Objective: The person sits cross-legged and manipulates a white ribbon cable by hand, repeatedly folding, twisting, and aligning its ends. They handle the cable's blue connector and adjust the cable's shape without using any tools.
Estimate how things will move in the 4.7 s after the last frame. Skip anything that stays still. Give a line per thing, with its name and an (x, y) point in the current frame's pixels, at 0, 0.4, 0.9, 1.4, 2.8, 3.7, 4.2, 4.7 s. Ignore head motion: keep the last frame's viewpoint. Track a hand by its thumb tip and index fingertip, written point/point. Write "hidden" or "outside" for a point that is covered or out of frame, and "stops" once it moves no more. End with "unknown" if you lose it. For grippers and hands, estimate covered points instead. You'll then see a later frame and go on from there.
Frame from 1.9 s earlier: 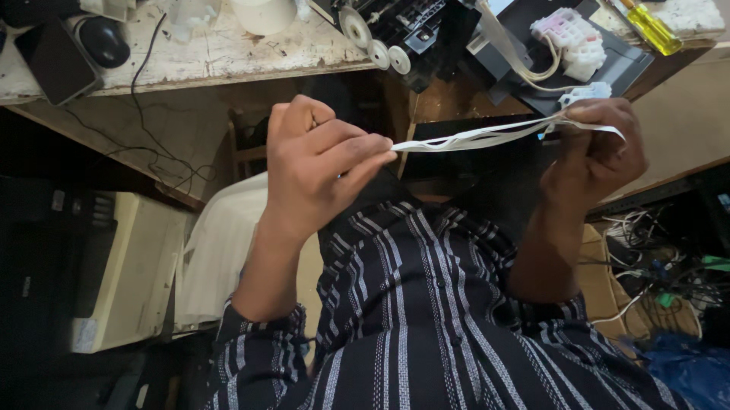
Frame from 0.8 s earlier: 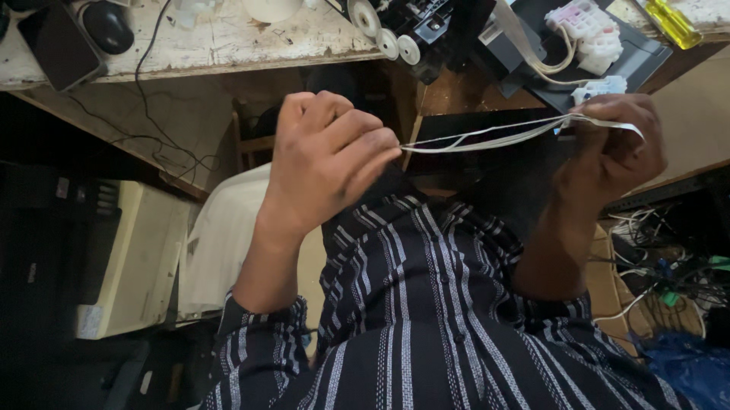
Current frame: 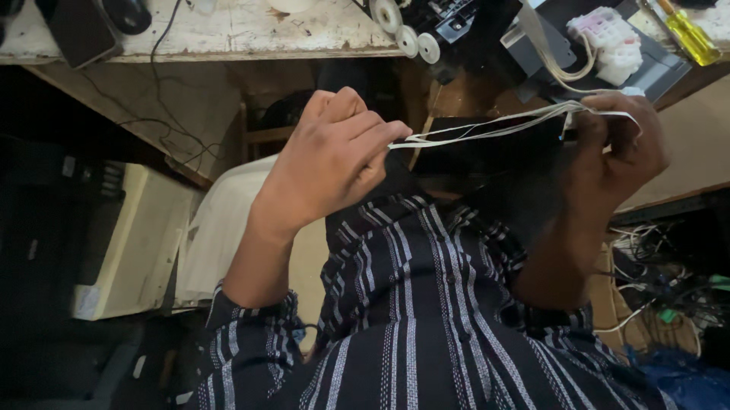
white ribbon cable bundle with blue tips: (493, 128) (493, 125) (497, 127) (497, 137) (502, 160) (494, 156) (488, 150) (479, 151)
single narrow white ribbon cable: (493, 136) (493, 132) (503, 135) (500, 145) (504, 169) (504, 166) (494, 166) (493, 184)
left hand: (383, 150)/(401, 131) (380, 145)/(381, 140) (381, 137)/(373, 140) (389, 160)/(362, 162) (403, 190)/(366, 186) (393, 179)/(356, 177) (391, 180)/(354, 170) (382, 180)/(350, 162)
right hand: (588, 101)/(589, 106) (593, 99)/(594, 103) (602, 104)/(605, 111) (607, 107)/(610, 110) (626, 121)/(632, 125) (615, 118)/(622, 129) (604, 115)/(610, 122) (570, 111)/(575, 116)

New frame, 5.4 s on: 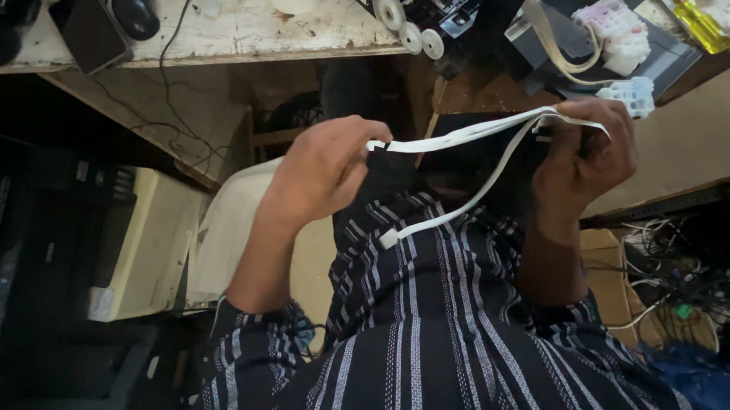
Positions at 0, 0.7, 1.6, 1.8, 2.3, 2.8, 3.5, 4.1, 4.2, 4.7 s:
white ribbon cable bundle with blue tips: (468, 134) (474, 161) (364, 142) (351, 119) (361, 121) (372, 100) (422, 131) (402, 140) (399, 152) (409, 141)
single narrow white ribbon cable: (481, 194) (499, 208) (442, 233) (420, 233) (375, 205) (383, 186) stops
left hand: (363, 157)/(382, 134) (392, 177)/(388, 164) (306, 115)/(289, 114) (318, 116)/(305, 117) (334, 129)/(326, 122) (366, 144)/(342, 116) (389, 157)/(379, 127) (371, 147)/(365, 117) (376, 151)/(372, 124) (382, 148)/(373, 114)
right hand: (569, 106)/(568, 107) (596, 131)/(598, 135) (425, 163)/(428, 122) (407, 162)/(407, 141) (412, 171)/(414, 155) (429, 151)/(436, 145) (401, 156)/(423, 127) (410, 150)/(439, 115) (404, 159)/(430, 113) (401, 156)/(420, 146)

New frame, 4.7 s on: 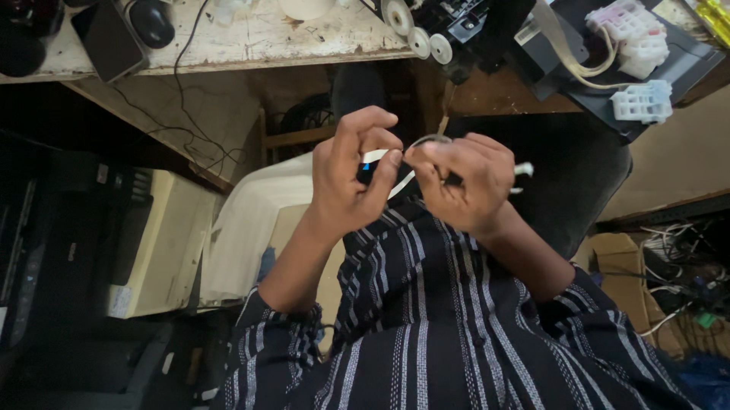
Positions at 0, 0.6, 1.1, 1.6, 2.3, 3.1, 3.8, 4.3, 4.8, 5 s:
white ribbon cable bundle with blue tips: (422, 141) (407, 151) (413, 143) (402, 123) (390, 113) (396, 118) (421, 163) (426, 153) stops
left hand: (394, 148)/(385, 114) (398, 146)/(391, 114) (393, 142)/(379, 100) (371, 124)/(352, 92) (348, 111)/(334, 90) (353, 117)/(343, 95) (406, 161)/(395, 139) (404, 152)/(403, 144) (406, 162)/(396, 163) (408, 161)/(390, 162)
right hand: (413, 156)/(433, 147) (415, 150)/(442, 107) (417, 149)/(425, 145) (419, 157)/(433, 148) (470, 106)/(473, 100) (455, 123)/(469, 109) (407, 168)/(414, 147) (422, 164)/(430, 137) (421, 163)/(427, 138) (420, 163)/(424, 140)

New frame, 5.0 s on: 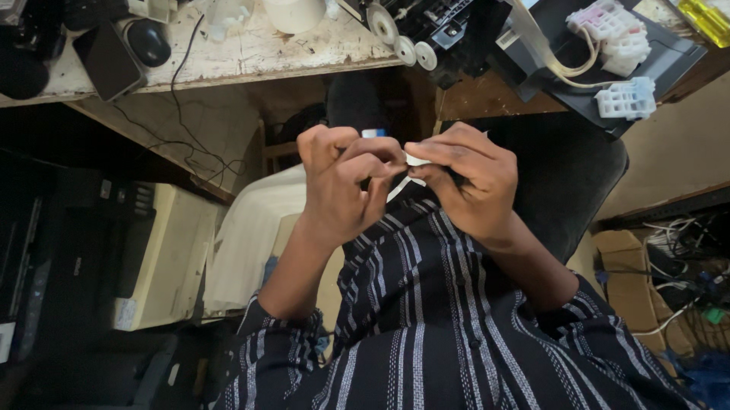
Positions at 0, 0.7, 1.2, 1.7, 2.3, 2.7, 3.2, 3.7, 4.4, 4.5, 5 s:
white ribbon cable bundle with blue tips: (415, 161) (416, 162) (417, 161) (417, 162) (413, 159) (417, 153) (423, 145) (422, 141) (413, 146) stops
left hand: (397, 164)/(378, 166) (401, 166)/(387, 176) (402, 176)/(388, 185) (401, 171)/(379, 189) (404, 169)/(392, 180) (407, 162)/(388, 173) (432, 165)/(416, 153) (416, 146)/(405, 135) (413, 150)/(403, 142) (410, 152)/(401, 141) (401, 149)/(401, 148)
right hand: (410, 166)/(412, 143) (408, 169)/(415, 147) (410, 171)/(415, 148) (416, 173)/(421, 151) (417, 169)/(421, 157) (422, 164)/(438, 157) (436, 146)/(450, 138) (427, 153)/(443, 125) (421, 160)/(434, 148) (421, 160)/(434, 148) (427, 152)/(437, 139)

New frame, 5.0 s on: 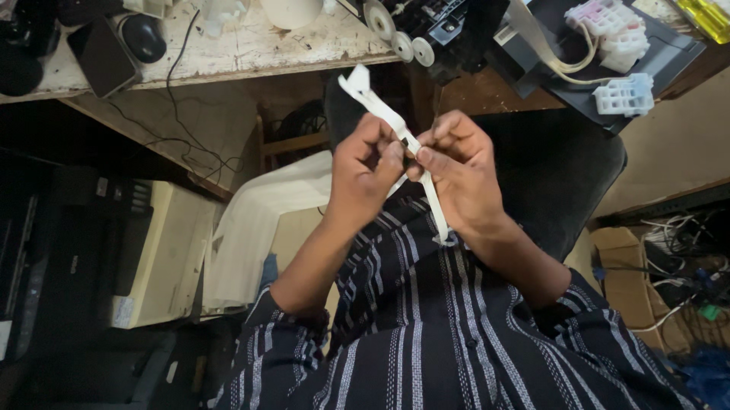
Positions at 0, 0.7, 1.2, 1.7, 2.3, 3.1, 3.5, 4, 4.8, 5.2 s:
white ribbon cable bundle with blue tips: (413, 146) (422, 140) (416, 147) (430, 147) (428, 139) (427, 133) (426, 131) (419, 136) (419, 143) (421, 141)
left hand: (400, 147)/(400, 146) (410, 143)/(406, 133) (413, 142)/(400, 139) (420, 152)/(416, 138) (417, 143)/(413, 129) (415, 148)/(404, 143) (418, 155)/(414, 150) (406, 145)/(381, 147) (412, 147)/(391, 142) (420, 154)/(406, 158)
right hand: (426, 150)/(436, 137) (429, 147)/(447, 141) (424, 151)/(426, 131) (442, 133)/(440, 128) (433, 139)/(430, 137) (434, 135)/(431, 133) (429, 136)/(424, 140) (420, 146)/(416, 149) (420, 148)/(417, 153) (420, 153)/(419, 148)

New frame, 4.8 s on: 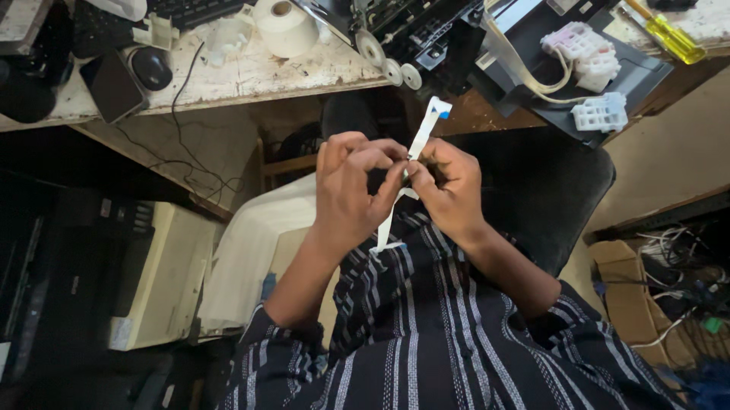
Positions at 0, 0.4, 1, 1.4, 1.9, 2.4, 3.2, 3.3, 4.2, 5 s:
left hand: (403, 162)/(382, 158) (411, 169)/(396, 172) (404, 163)/(387, 160) (400, 166)/(396, 155) (404, 167)/(402, 159) (402, 163)/(373, 153) (405, 173)/(395, 175) (405, 174)/(394, 171) (414, 160)/(392, 165) (404, 158)/(382, 155)
right hand: (412, 163)/(410, 168) (412, 168)/(411, 163) (413, 165)/(412, 170) (409, 164)/(411, 157) (408, 168)/(417, 160) (413, 166)/(411, 164) (414, 170)/(419, 163) (413, 171)/(420, 163) (418, 167)/(412, 164) (417, 158)/(419, 157)

